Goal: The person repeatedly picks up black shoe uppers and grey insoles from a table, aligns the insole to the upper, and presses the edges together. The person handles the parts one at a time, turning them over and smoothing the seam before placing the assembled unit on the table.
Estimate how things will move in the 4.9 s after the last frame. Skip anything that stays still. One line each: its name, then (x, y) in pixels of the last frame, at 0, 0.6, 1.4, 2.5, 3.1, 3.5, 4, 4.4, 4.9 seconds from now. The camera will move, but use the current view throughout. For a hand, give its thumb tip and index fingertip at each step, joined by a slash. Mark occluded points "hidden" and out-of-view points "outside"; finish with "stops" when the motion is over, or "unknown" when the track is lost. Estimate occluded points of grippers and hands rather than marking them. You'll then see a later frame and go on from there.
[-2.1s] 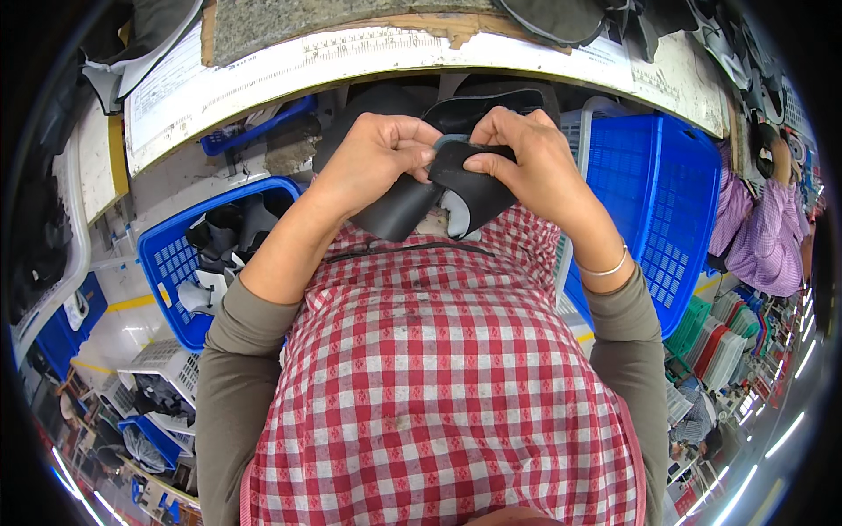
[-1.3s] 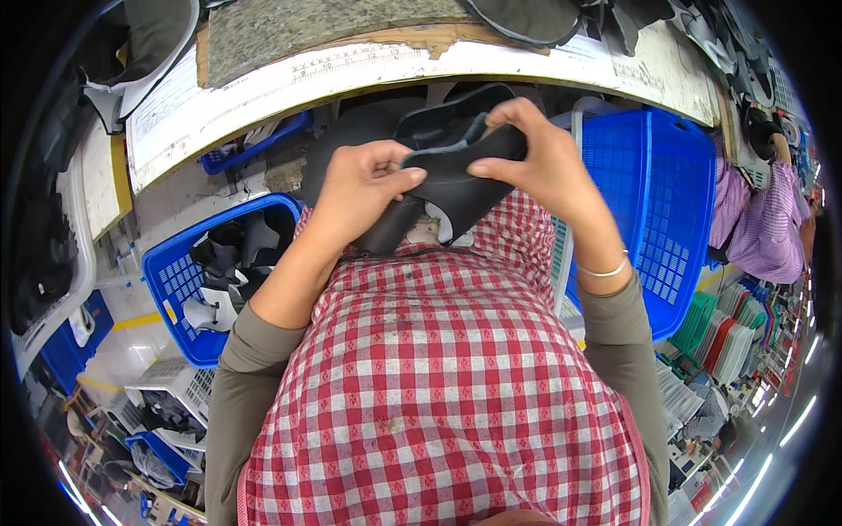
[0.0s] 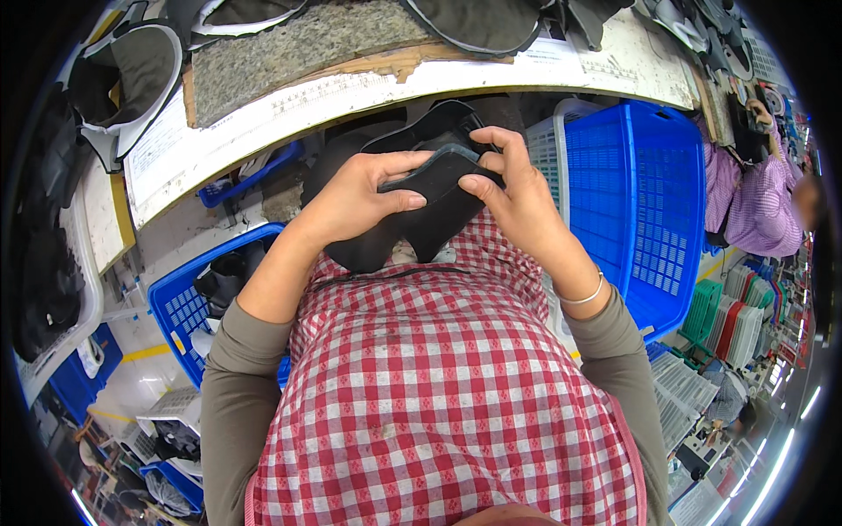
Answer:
black shoe upper with grey lining: (421, 195) (421, 195) (406, 192) (52, 197) stops
black shoe upper with grey lining: (121, 85) (121, 85) (121, 85) (153, 65) (361, 92) (384, 69) (355, 79) (310, 68) (277, 71)
left hand: (423, 203)/(439, 156) (433, 192)/(433, 181) (436, 171)/(430, 160) (103, 92)/(71, 118) (187, 110)/(196, 82) (250, 186)/(264, 137) (257, 197)/(267, 165) (285, 169)/(305, 145) (219, 216)/(213, 196)
right hand: (462, 181)/(482, 140) (453, 171)/(466, 167) (437, 182)/(454, 168) (395, 198)/(396, 192) (432, 32)/(374, 34) (446, 28)/(405, 13) (545, 20)/(538, 7) (356, 78)/(347, 40) outside

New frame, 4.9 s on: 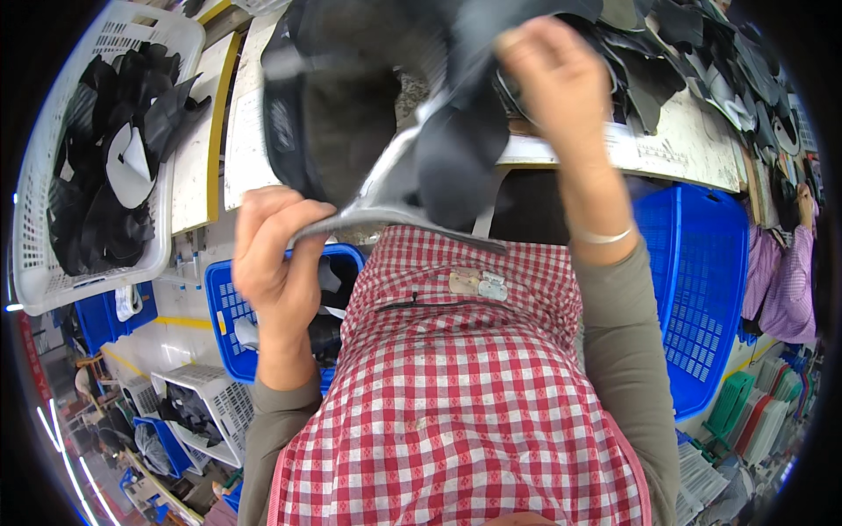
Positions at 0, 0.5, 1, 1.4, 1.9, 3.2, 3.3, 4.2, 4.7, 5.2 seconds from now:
black shoe upper with grey lining: (388, 118) (525, 82) (511, 63) (511, 75) (484, 109) (455, 85) (408, 79) (440, 113) (482, 130) (475, 170)
left hand: (330, 221)/(332, 205) (465, 135)/(493, 120) (421, 111)/(445, 91) (420, 119)/(460, 105) (433, 174)/(443, 150) (394, 163)/(417, 141) (384, 130)/(405, 55) (475, 193)/(503, 176) (451, 166)/(451, 146) (435, 158)/(444, 149)
right hand: (493, 58)/(498, 46) (589, 166)/(555, 168) (651, 111)/(627, 91) (544, 96)/(528, 51) (526, 161)/(517, 140) (471, 165)/(471, 152) (472, 134)/(476, 116) (549, 112)/(528, 114) (508, 142)/(497, 138) (497, 150)/(490, 149)

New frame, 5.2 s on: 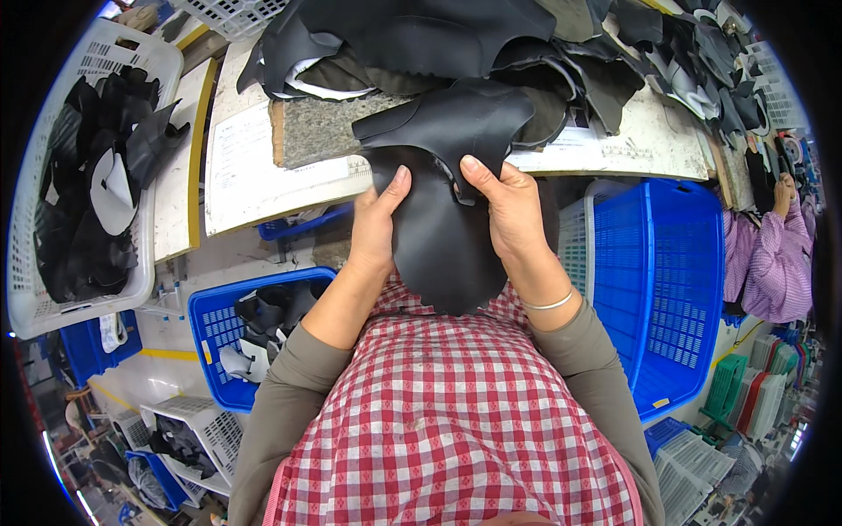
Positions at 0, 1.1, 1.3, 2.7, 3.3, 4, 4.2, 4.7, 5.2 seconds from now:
black shoe upper with grey lining: (445, 184) (449, 231) (444, 232) (468, 222) (478, 230) (472, 240) (472, 240) (471, 246) (425, 270)
left hand: (406, 175)/(414, 166) (404, 187)/(416, 185) (408, 185)/(433, 178) (418, 286)/(427, 243) (455, 289)/(461, 275) (452, 279)/(469, 261) (454, 278)/(470, 261) (469, 274)/(464, 271) (405, 248)/(400, 239)
right hand: (463, 163)/(457, 162) (455, 207)/(464, 211) (442, 198)/(455, 219) (473, 294)/(483, 294) (483, 291)/(481, 285) (482, 276)/(497, 275) (478, 275)/(492, 275) (484, 276)/(488, 272) (417, 277)/(433, 252)

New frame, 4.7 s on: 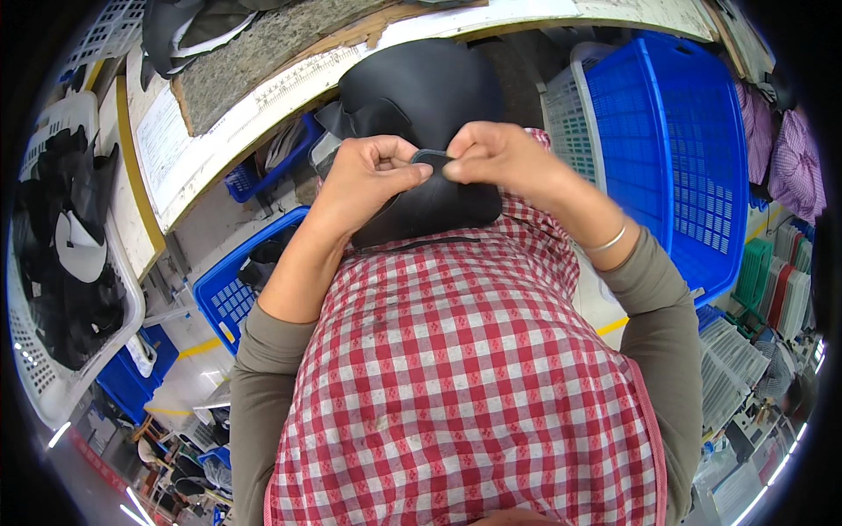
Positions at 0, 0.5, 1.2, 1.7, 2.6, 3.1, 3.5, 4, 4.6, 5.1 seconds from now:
black shoe upper with grey lining: (421, 138) (355, 187) (455, 182) (448, 167) (438, 159) (440, 172) (447, 176) (445, 174) (456, 187) (459, 191)
left hand: (427, 173)/(423, 171) (317, 169)/(312, 161) (419, 143)/(434, 133) (415, 135)/(437, 135) (400, 156)/(396, 118) (399, 153)/(392, 117) (420, 139)/(419, 129) (419, 155)/(407, 111) (433, 162)/(398, 130) (439, 167)/(402, 150)
right hand: (448, 170)/(454, 165) (349, 198)/(362, 161) (483, 204)/(491, 187) (457, 186)/(466, 174) (423, 164)/(439, 137) (418, 167)/(429, 146) (422, 165)/(425, 144) (445, 169)/(451, 154) (436, 115)/(452, 127) (429, 125)/(436, 133)

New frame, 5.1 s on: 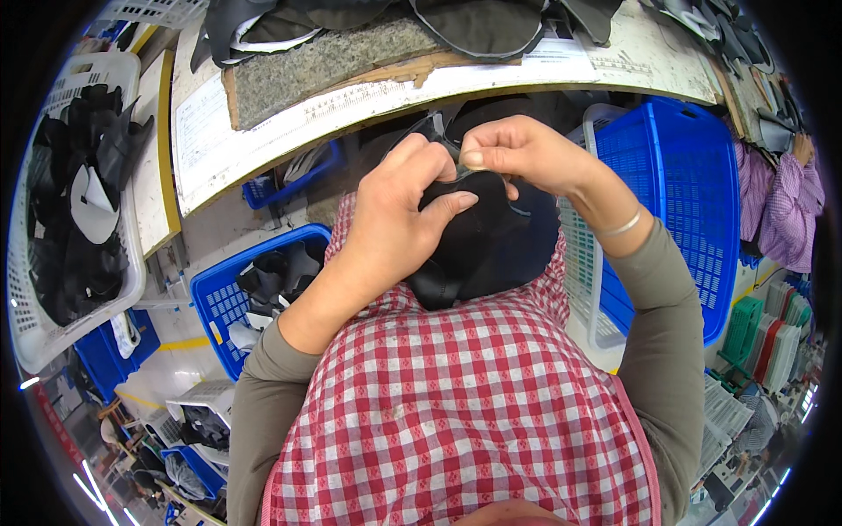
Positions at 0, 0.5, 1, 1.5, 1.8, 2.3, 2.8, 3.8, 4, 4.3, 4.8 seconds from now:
black shoe upper with grey lining: (480, 224) (476, 222) (385, 153) (347, 198) (428, 185) (444, 182) (393, 193) (401, 186) (400, 200) (399, 191) (426, 177)
left hand: (466, 201)/(439, 181) (465, 189)/(455, 173) (173, 105)/(198, 84) (289, 121)/(319, 100) (389, 225)/(406, 186) (406, 223)/(432, 187) (353, 148)/(347, 147) (397, 239)/(399, 235) (380, 244)/(389, 228) (384, 244)/(390, 230) (430, 221)/(431, 210)
right hand: (464, 163)/(467, 171) (480, 162)/(486, 157) (581, 74)/(557, 42) (458, 169)/(428, 123) (509, 187)/(497, 163) (511, 182)/(496, 158) (485, 226)/(470, 207) (503, 239)/(505, 219) (500, 249)/(504, 229) (495, 240)/(513, 227) (485, 213)/(487, 198)

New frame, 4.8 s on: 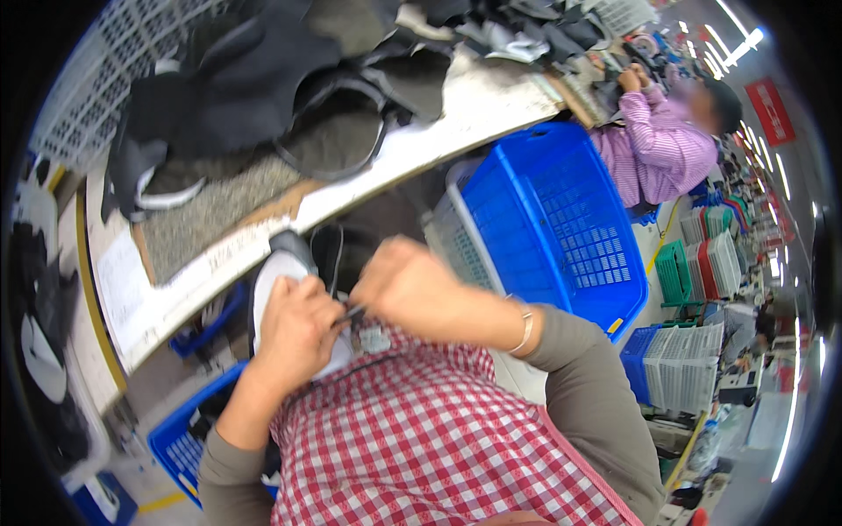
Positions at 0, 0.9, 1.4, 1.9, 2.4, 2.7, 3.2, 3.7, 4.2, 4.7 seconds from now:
black shoe upper with grey lining: (322, 296) (323, 283) (333, 279) (325, 295) (319, 303) (325, 303) (329, 300) (319, 310) (329, 312) (329, 312)
left hand: (338, 331)/(335, 322) (312, 298)/(314, 283) (320, 304)/(316, 285) (300, 293)/(307, 273) (333, 359)/(346, 334) (301, 297)/(307, 276) (339, 274)/(334, 275) (314, 302)/(316, 291) (319, 306)/(323, 297) (318, 306)/(321, 297)
right hand: (379, 308)/(376, 296) (345, 312)/(344, 308) (347, 304)/(341, 299) (332, 325)/(330, 319) (343, 306)/(335, 297) (351, 309)/(346, 292) (349, 307)/(347, 304) (340, 300)/(336, 283) (342, 299)/(345, 281) (341, 298)/(344, 278)

